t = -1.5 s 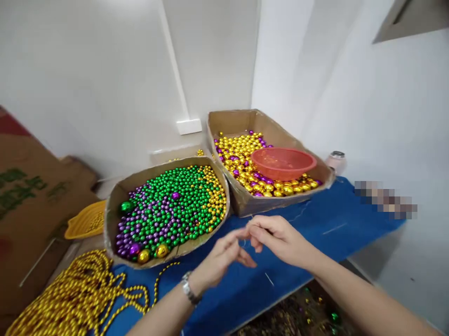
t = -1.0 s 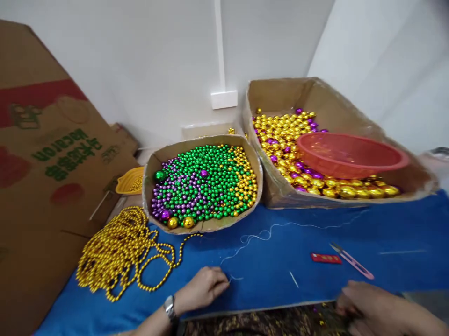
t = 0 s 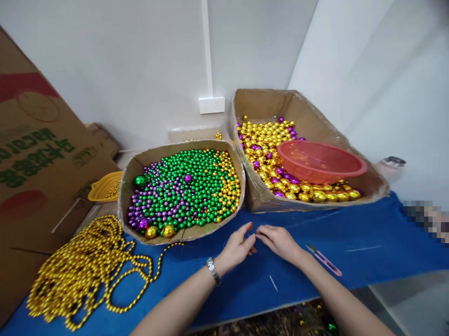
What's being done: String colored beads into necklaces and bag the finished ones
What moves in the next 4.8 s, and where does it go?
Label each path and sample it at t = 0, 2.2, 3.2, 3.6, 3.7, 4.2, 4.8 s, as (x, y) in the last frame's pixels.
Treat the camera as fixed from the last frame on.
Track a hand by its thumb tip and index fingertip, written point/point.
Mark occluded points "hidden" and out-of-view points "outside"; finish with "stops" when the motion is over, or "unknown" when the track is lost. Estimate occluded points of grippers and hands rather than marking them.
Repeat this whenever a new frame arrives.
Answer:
left hand: (256, 235)/(254, 225) (179, 290)/(181, 295) (190, 262)/(193, 267) (189, 252)/(193, 253) (186, 251)/(191, 253) (193, 255)/(197, 261) (198, 253)/(202, 258)
right hand: (257, 233)/(257, 237) (198, 246)/(197, 242) (197, 242)/(199, 237) (196, 256)/(195, 256) (200, 253)/(198, 253) (211, 260)/(210, 262) (210, 261)/(209, 262)

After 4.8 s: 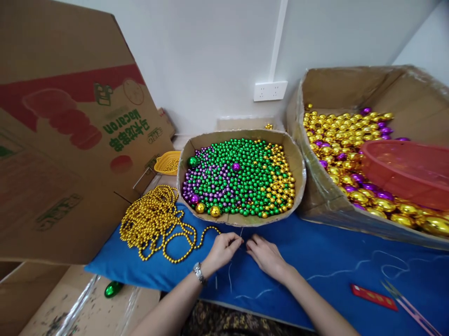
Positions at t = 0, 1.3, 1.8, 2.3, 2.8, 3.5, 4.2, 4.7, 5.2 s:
long gold bead strand: (151, 220) (151, 221) (151, 222) (151, 221) (152, 220) (150, 221) (152, 221) (159, 219) (161, 216)
white thread: (316, 276) (321, 277) (318, 278) (320, 278) (321, 277) (323, 277) (330, 280) (371, 259) (359, 271)
left hand: (242, 238)/(244, 244) (244, 243)/(243, 247) (251, 250)/(250, 255) (256, 259)/(255, 266) (252, 249)/(253, 255) (253, 248)/(255, 255) (251, 266)/(253, 262) (232, 272)/(234, 274) (228, 285)/(229, 289)
right hand: (250, 250)/(249, 250) (260, 254)/(251, 253) (253, 260)/(244, 249) (257, 249)/(253, 247) (258, 256)/(251, 249) (274, 239)/(270, 240) (272, 257)/(262, 255) (336, 282)/(335, 287) (330, 296)/(330, 306)

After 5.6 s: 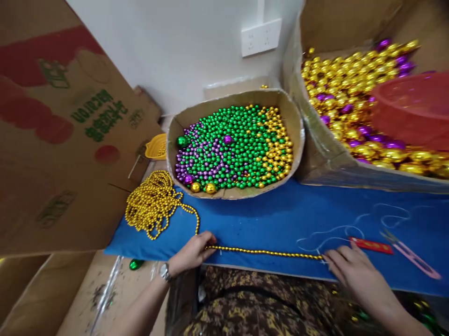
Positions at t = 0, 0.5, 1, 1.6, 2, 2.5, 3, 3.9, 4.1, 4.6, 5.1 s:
pink thread snips: (414, 256) (414, 256) (414, 256) (414, 256) (414, 256) (414, 256) (414, 256) (273, 205) (277, 205) (314, 201) outside
long gold bead strand: (153, 203) (151, 203) (153, 203) (154, 204) (149, 204) (148, 203) (155, 194) (144, 204) (146, 203) (231, 209) (231, 209)
short gold bead strand: hidden hidden hidden hidden (279, 201) (281, 196) (363, 192) stops
white thread: (347, 227) (343, 227) (343, 226) (352, 222) (371, 207) (371, 207) (371, 207) (371, 207) (371, 207) (371, 207) (397, 215)
left hand: (214, 248)/(215, 247) (217, 250)/(220, 250) (215, 250)/(218, 253) (215, 241)/(218, 243) (232, 219)/(234, 220) (224, 219)/(223, 224) (211, 208)/(210, 206) (215, 213)/(214, 217) (215, 212)/(215, 215) (230, 204)/(232, 198) (409, 248)/(417, 256)
right hand: (325, 257)/(324, 257) (324, 257)/(323, 255) (324, 253)/(323, 256) (328, 238)/(328, 243) (264, 217)/(256, 206) (285, 211)/(285, 210) (409, 224)/(406, 220) (274, 207)/(273, 201) (277, 207)/(276, 202) (315, 202)/(315, 200) outside

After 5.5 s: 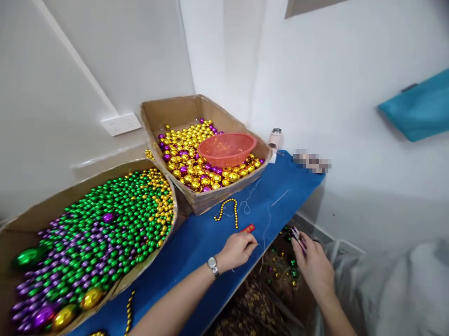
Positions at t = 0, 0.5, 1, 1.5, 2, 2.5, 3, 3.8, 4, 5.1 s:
pink thread snips: (298, 239) (276, 249) (263, 238) (287, 231) (251, 220) (254, 228) stops
long beading needle: (280, 198) (280, 198) (280, 198) (280, 198) (280, 198) (280, 198) (280, 198) (195, 260) stops
white thread: (265, 229) (267, 227) (244, 203) (241, 204) stops
left hand: (254, 244)/(257, 248) (264, 244)/(266, 249) (229, 229)/(232, 231) (188, 233)/(189, 233) (173, 259)/(176, 259) (177, 257)/(181, 260) (176, 258)/(181, 261) (177, 266)/(181, 264) stops
right hand: (293, 238)/(294, 231) (277, 254)/(272, 247) (262, 240)/(262, 235) (287, 238)/(288, 233) (258, 220)/(256, 214) (277, 204)/(274, 207) unknown

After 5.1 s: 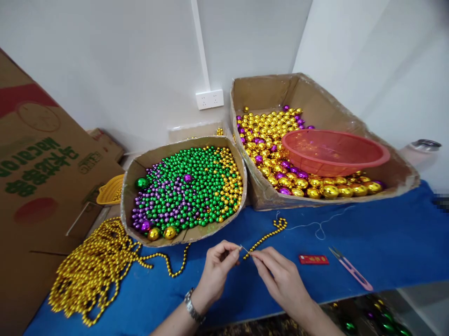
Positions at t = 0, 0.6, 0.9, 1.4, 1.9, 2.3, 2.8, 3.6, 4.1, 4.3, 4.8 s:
long beading needle: (248, 251) (248, 253) (247, 254) (244, 259) (303, 210) (393, 136) (339, 155) (223, 236) (217, 240) (218, 240) (222, 238)
short gold bead strand: (269, 235) (269, 235) (269, 235) (269, 235) (269, 235) (295, 214) (303, 231) stops
white thread: (316, 225) (316, 225) (316, 225) (316, 227) (313, 232) (288, 214) (296, 231) (245, 271) stops
small green bead: hidden hidden hidden hidden hidden hidden hidden (198, 217) (195, 225) (196, 226) (235, 245)
left hand: (239, 251)/(242, 251) (240, 251)/(242, 251) (240, 250)/(242, 249) (243, 250)/(242, 253) (240, 243)/(238, 248) (256, 229)/(254, 236) (243, 263)/(244, 260) (197, 216)/(201, 213) (191, 225)/(196, 218) (193, 226)/(197, 219) (177, 231)/(179, 221)
right hand: (258, 260)/(247, 254) (257, 261)/(247, 255) (255, 261)/(245, 257) (251, 264)/(241, 260) (252, 256)/(245, 253) (366, 142)/(354, 156) (309, 200)/(294, 199) (246, 254)/(237, 248) (241, 256)/(231, 249) (242, 256)/(232, 249) (244, 256)/(236, 247)

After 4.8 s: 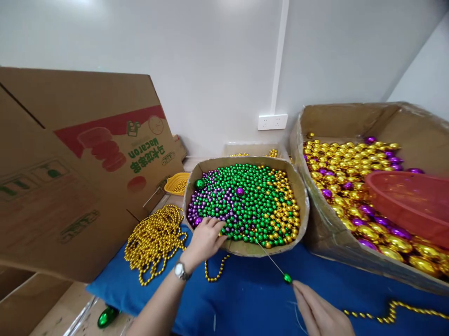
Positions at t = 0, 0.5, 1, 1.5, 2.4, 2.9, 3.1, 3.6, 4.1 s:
long beading needle: (274, 263) (258, 263) (260, 266) (261, 274) (264, 280) (272, 268) (268, 266) (258, 260) (258, 261)
small green bead: (288, 278) (276, 281) (274, 281) (274, 289) (271, 288) (284, 285) (282, 284) stops
large gold bead: (224, 236) (235, 237) (240, 246) (246, 257) (252, 265) (274, 269) (271, 268) (265, 266) (266, 268)
small purple bead: hidden hidden hidden hidden hidden hidden hidden (240, 232) (243, 243)
left hand: (228, 236)/(230, 227) (234, 239)/(237, 227) (244, 252)/(243, 235) (249, 266)/(246, 248) (261, 278)/(251, 255) (228, 217)/(231, 216) (227, 218)/(232, 218) (239, 231)/(243, 228) (244, 243)/(246, 236)
right hand: (300, 298)/(288, 282) (289, 296)/(278, 283) (288, 300)/(278, 283) (289, 312)/(278, 293) (284, 305)/(272, 291) (294, 301)/(286, 289) unknown

